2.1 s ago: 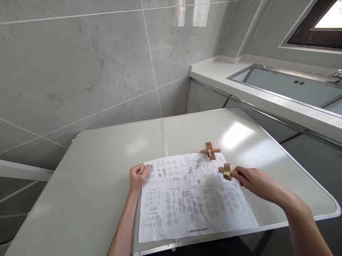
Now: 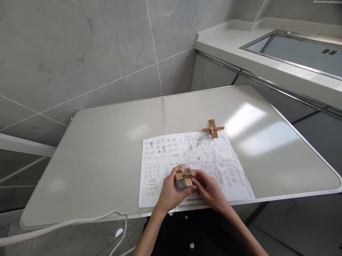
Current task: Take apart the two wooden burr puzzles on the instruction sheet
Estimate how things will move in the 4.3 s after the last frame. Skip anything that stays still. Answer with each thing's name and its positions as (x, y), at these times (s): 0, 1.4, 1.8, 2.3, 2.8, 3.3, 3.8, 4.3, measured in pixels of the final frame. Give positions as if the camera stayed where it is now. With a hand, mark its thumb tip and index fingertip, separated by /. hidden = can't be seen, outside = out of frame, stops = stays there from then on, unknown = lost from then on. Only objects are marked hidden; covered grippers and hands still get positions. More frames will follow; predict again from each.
light wooden block burr puzzle: (186, 175) (186, 178) (187, 181) (194, 168) (189, 171) (182, 177) (178, 188) (163, 175)
light notched wooden block: hidden hidden hidden (177, 174) (171, 168) stops
light notched wooden block: hidden hidden hidden hidden hidden hidden (186, 193) (182, 173)
left hand: (196, 188)/(186, 166) (197, 188)/(186, 167) (200, 191)/(189, 169) (186, 181)/(176, 164) (178, 174)/(167, 158) (180, 189)/(178, 176) (173, 190)/(175, 184) (164, 182)/(161, 183)
right hand: (192, 179)/(187, 177) (195, 178)/(189, 173) (195, 180)/(189, 176) (200, 173)/(196, 167) (198, 176)/(193, 170) (193, 180)/(187, 176) (188, 193)/(187, 200) (187, 179)/(186, 180)

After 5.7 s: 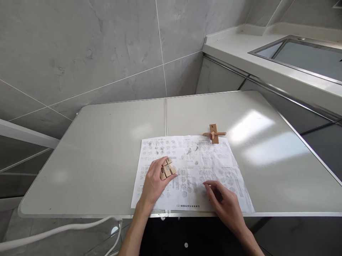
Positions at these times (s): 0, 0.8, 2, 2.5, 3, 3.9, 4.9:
light wooden block burr puzzle: (167, 169) (145, 146) (141, 150) stops
brown flat-slat wooden burr puzzle: (214, 134) (214, 134) (214, 134) (214, 134) (214, 134) (214, 134) (183, 144)
left hand: (176, 175)/(168, 157) (153, 147)/(145, 138) (176, 193)/(177, 194) (173, 189)/(174, 189) (173, 188)/(173, 187) (172, 188)/(172, 187) (188, 161)/(174, 137)
right hand: (207, 188)/(204, 188) (205, 187)/(203, 188) (205, 190)/(202, 188) (205, 190)/(201, 188) (204, 190)/(201, 190) (220, 136)/(222, 133) (192, 141)/(190, 142)

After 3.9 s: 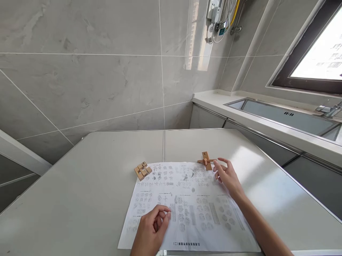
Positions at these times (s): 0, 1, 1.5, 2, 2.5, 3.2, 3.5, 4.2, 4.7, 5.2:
brown flat-slat wooden burr puzzle: (207, 161) (183, 168) (180, 173) (180, 175) (180, 175) (180, 175) (180, 174) (188, 167) (186, 165) (183, 165)
left hand: (172, 213)/(171, 216) (187, 184)/(174, 161) (188, 186)/(180, 161) (190, 187)/(181, 163) (190, 188)/(181, 163) (190, 187)/(181, 163) (190, 187)/(181, 162) (188, 179)/(180, 163) (184, 173)/(184, 181) (180, 169)/(180, 180)
right hand: (214, 161)/(217, 160) (190, 164)/(188, 166) (188, 167)/(186, 170) (187, 168)/(188, 172) (187, 169)/(188, 173) (188, 169)/(188, 173) (188, 169)/(189, 173) (194, 165)/(197, 170) (193, 167)/(195, 172) (188, 171)/(188, 168)

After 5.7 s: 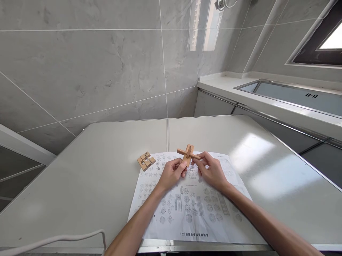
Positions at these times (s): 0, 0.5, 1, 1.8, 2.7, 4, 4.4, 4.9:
brown flat-slat wooden burr puzzle: (188, 156) (191, 152) (184, 167) (181, 166) (171, 165) (175, 168) (184, 164) (186, 161)
brown notched wooden slat: hidden hidden (188, 159) (191, 153) (187, 166) hidden (184, 167) (184, 167)
brown notched wooden slat: hidden hidden hidden (186, 159) (180, 161) (185, 164) (193, 159) (193, 158)
left hand: (188, 161)/(185, 172) (187, 160)/(187, 167) (195, 176)/(188, 152) (186, 158)/(189, 158) (166, 151)/(173, 160) (173, 154)/(183, 163) (172, 151)/(188, 159) (183, 158)/(190, 155)
right hand: (194, 159)/(196, 163) (196, 159)/(197, 160) (196, 164)/(193, 165) (195, 157)/(199, 160) (191, 167)/(187, 164) (192, 161)/(189, 163) (197, 155)/(197, 163) (199, 153)/(200, 163)

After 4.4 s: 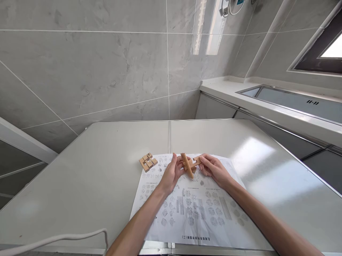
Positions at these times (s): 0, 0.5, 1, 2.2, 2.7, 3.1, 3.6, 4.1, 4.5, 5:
brown flat-slat wooden burr puzzle: (187, 166) (189, 163) (187, 162) (182, 160) (177, 156) (195, 176) (188, 177) (187, 174) (179, 164) (166, 157)
left hand: (176, 153)/(191, 160) (187, 160)/(193, 157) (185, 160)/(191, 157) (181, 155)/(184, 153) (178, 155)/(178, 160) (193, 172)/(195, 174) (188, 173)/(189, 174) (195, 184)/(192, 165) (184, 167)/(180, 158) (173, 160)/(167, 151)
right hand: (200, 157)/(200, 165) (202, 155)/(203, 165) (202, 156)/(202, 165) (204, 154)/(204, 162) (201, 155)/(202, 162) (199, 156)/(200, 162) (197, 159)/(195, 158) (194, 163)/(191, 162) (196, 164)/(193, 161) (197, 164)/(194, 164)

